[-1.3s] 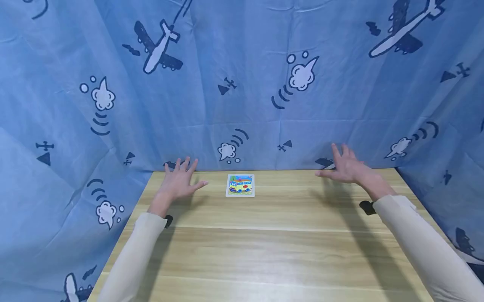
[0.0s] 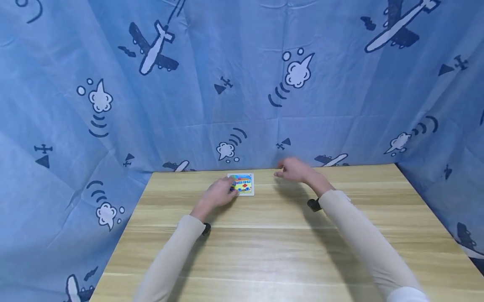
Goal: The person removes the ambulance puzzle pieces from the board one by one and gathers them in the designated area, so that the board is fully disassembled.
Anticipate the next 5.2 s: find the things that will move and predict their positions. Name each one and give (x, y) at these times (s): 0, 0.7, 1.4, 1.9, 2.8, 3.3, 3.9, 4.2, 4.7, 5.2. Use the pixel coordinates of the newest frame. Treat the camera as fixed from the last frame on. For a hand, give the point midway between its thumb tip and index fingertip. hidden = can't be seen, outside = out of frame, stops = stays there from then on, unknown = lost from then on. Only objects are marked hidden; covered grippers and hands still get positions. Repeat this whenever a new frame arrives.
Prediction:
blue corner puzzle piece: (247, 178) (247, 178) (248, 177) (247, 177) (248, 176) (247, 175) (262, 169) (276, 168) (297, 169) (315, 174)
right hand: (283, 173) (263, 174) (257, 179) (257, 179) (257, 177) (257, 174) (273, 167) (287, 167) (307, 166) (325, 171)

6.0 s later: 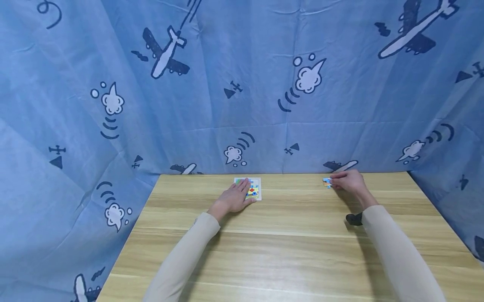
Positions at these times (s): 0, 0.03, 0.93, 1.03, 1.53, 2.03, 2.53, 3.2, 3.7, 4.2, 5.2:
right hand: (339, 179) (338, 179) (338, 181) (338, 180) (338, 176) (314, 168) (283, 170) (259, 180) stops

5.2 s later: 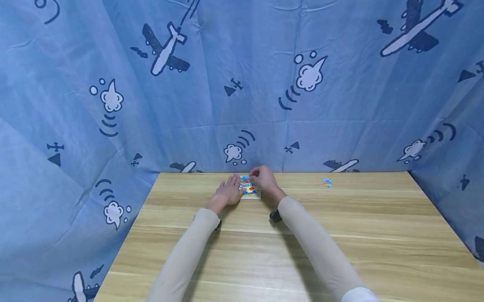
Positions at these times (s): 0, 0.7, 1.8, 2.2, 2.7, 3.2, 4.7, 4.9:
blue and red puzzle piece: (247, 179) (255, 175) (301, 177) (310, 180) stops
right hand: (259, 177) (268, 173) (315, 175) (323, 178) (326, 179) (323, 180) (305, 171) (296, 173)

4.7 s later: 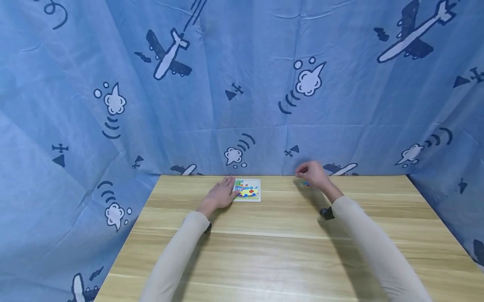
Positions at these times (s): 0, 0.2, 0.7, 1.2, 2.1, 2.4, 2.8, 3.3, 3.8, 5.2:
green corner puzzle piece: (239, 183) (239, 183) (239, 183) (239, 183) (239, 183) (239, 182) (238, 181) (238, 182) (239, 180) (280, 177)
right hand: (304, 174) (295, 176) (273, 178) (256, 182) (250, 184) unknown

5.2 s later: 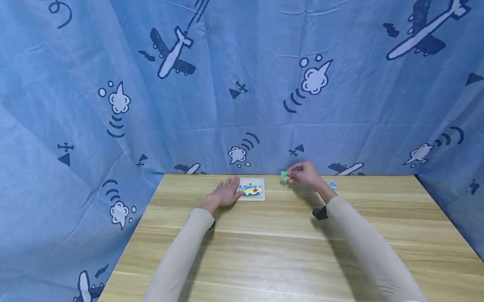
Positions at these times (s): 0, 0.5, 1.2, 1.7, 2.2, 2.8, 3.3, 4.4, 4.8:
green corner puzzle piece: (284, 176) (293, 179) (298, 180) stops
right hand: (296, 173) (306, 176) (309, 178) (309, 179) (310, 180) (299, 173) (273, 181) (266, 188) (266, 188)

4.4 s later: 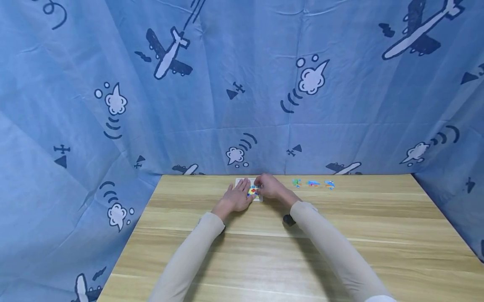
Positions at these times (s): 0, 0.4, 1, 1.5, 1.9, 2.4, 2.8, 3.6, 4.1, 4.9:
yellow puzzle piece with red cross: (255, 190) (255, 190) (255, 189) (262, 183) (280, 180) (304, 182) (321, 187) (331, 194) stops
right hand: (264, 189) (264, 188) (266, 186) (274, 182) (291, 177) (316, 180) (333, 185) (344, 192) stops

